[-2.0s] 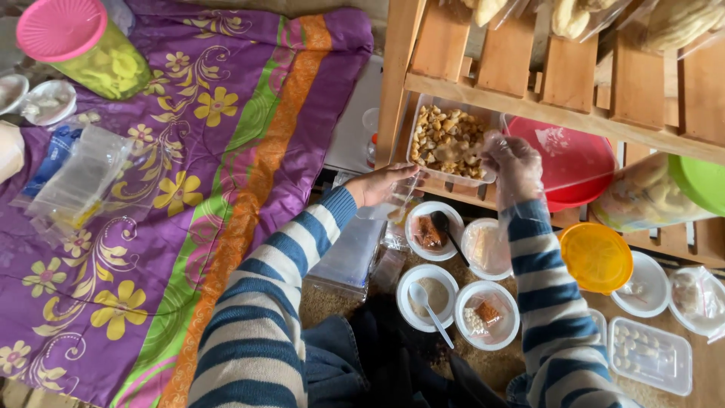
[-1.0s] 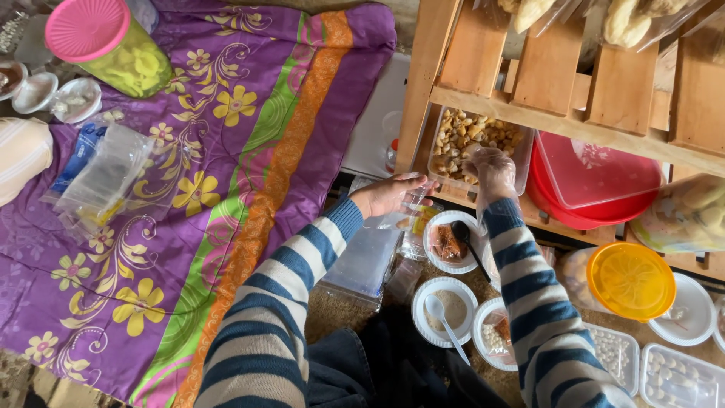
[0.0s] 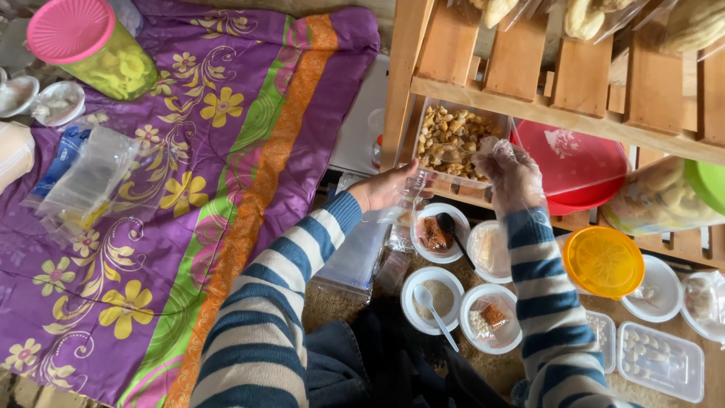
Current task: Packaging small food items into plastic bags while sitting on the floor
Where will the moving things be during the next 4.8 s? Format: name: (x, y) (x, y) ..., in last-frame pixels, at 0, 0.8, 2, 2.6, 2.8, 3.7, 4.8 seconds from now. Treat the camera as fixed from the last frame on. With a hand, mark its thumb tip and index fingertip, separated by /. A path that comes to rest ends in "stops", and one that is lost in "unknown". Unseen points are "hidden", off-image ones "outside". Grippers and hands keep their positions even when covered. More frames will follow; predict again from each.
small clear zip bag: (408, 195) (455, 221) (419, 209) (422, 212) (421, 209) (413, 213) (497, 253)
clear plastic spoon: (466, 156) (484, 204) hidden (454, 156) (457, 155) (453, 163) (562, 231)
left hand: (417, 160)/(433, 178) (473, 177)/(494, 209) (426, 176)/(444, 193) (426, 179)/(444, 196) (429, 177)/(443, 195) (422, 176)/(439, 199) (552, 235)/(547, 219)
right hand: (499, 142)/(497, 143) (497, 201)/(504, 192) (462, 146)/(464, 152) (467, 145)/(467, 149) (470, 145)/(469, 149) (476, 149)/(475, 152) (614, 222)/(606, 213)

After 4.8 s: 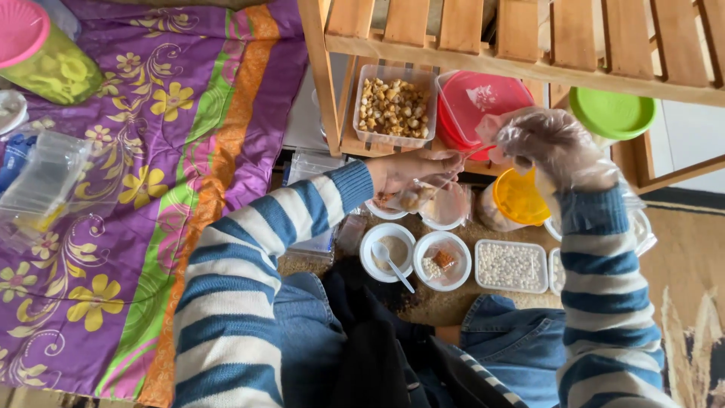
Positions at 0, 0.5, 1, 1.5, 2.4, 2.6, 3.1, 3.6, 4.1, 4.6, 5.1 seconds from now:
small clear zip bag: (425, 190) (360, 204) (368, 191) (359, 184) (359, 195) (377, 193) (428, 210) (466, 218) (478, 222) (475, 218) (467, 212)
clear plastic spoon: (466, 156) (445, 94) hidden hidden (396, 126) (401, 113) (476, 146) (530, 156) (518, 184) (515, 180) (509, 171)
left hand: (458, 160)/(466, 159) (383, 164)/(389, 167) (386, 199)/(393, 176) (373, 177)/(383, 160) (372, 165)/(389, 158) (376, 149)/(408, 154) (432, 163)/(460, 183) (483, 168)/(502, 192) (495, 179)/(515, 206) (494, 175)/(516, 194) (486, 162)/(506, 184)
right hand: (501, 141)/(495, 135) (477, 96)/(473, 101) (405, 104)/(402, 116) (408, 116)/(404, 116) (419, 111)/(415, 113) (431, 99)/(428, 104) (537, 126)/(528, 130) (614, 138)/(604, 140) (558, 158)/(548, 169) (536, 155)/(535, 152) (546, 139)/(546, 144)

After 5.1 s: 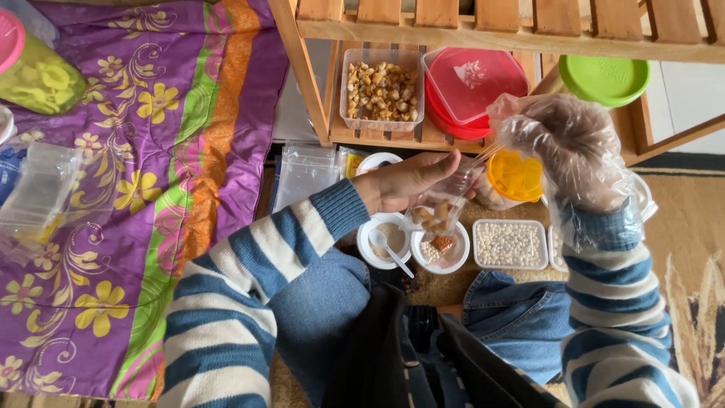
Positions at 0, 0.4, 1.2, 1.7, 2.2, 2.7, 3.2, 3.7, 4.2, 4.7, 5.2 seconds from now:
small clear zip bag: (443, 204) (376, 189) (362, 180) (367, 180) (366, 180) (366, 180) (366, 179) (379, 173) (417, 160) (462, 176) (471, 180)
clear plastic spoon: (478, 161) hidden hidden hidden hidden (444, 127) (447, 117) (407, 85) (402, 93) stops
clear rectangular lid with white print: (477, 82) (477, 82) (478, 81) (389, 89) stops
left hand: (456, 152)/(483, 172) (371, 136)/(404, 153) (352, 134)/(395, 150) (358, 133)/(397, 151) (355, 132)/(397, 150) (358, 133)/(398, 151) (356, 133)/(398, 150) (378, 136)/(404, 140) (425, 143)/(434, 126) (476, 167)/(480, 155) (469, 165)/(469, 159)
right hand: (512, 125)/(514, 130) (488, 80)/(492, 86) (439, 97)/(436, 84) (402, 119)/(393, 117) (397, 120)/(395, 116) (391, 120)/(394, 116) (393, 118)/(397, 116) (379, 129)/(376, 90) (450, 141)/(443, 134) (486, 167)/(492, 168) (499, 170)/(508, 177)

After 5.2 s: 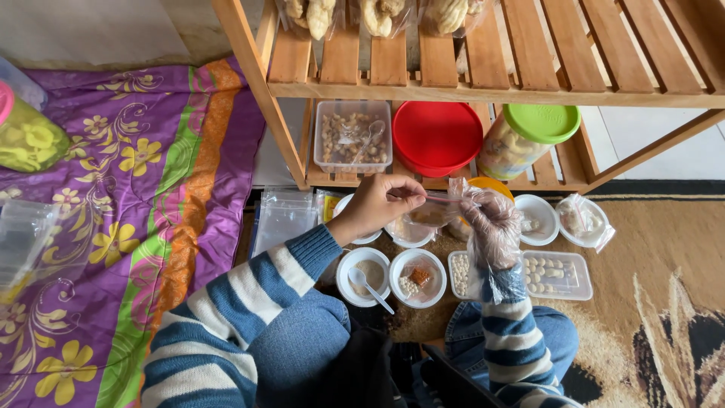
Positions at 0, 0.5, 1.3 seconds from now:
small clear zip bag: (429, 212) (436, 216) (444, 211)
left hand: (425, 199)/(425, 194) (440, 205)/(440, 200) (445, 212)/(447, 210)
right hand: (454, 202)/(463, 208) (460, 209)/(472, 216) (446, 215)/(453, 216)

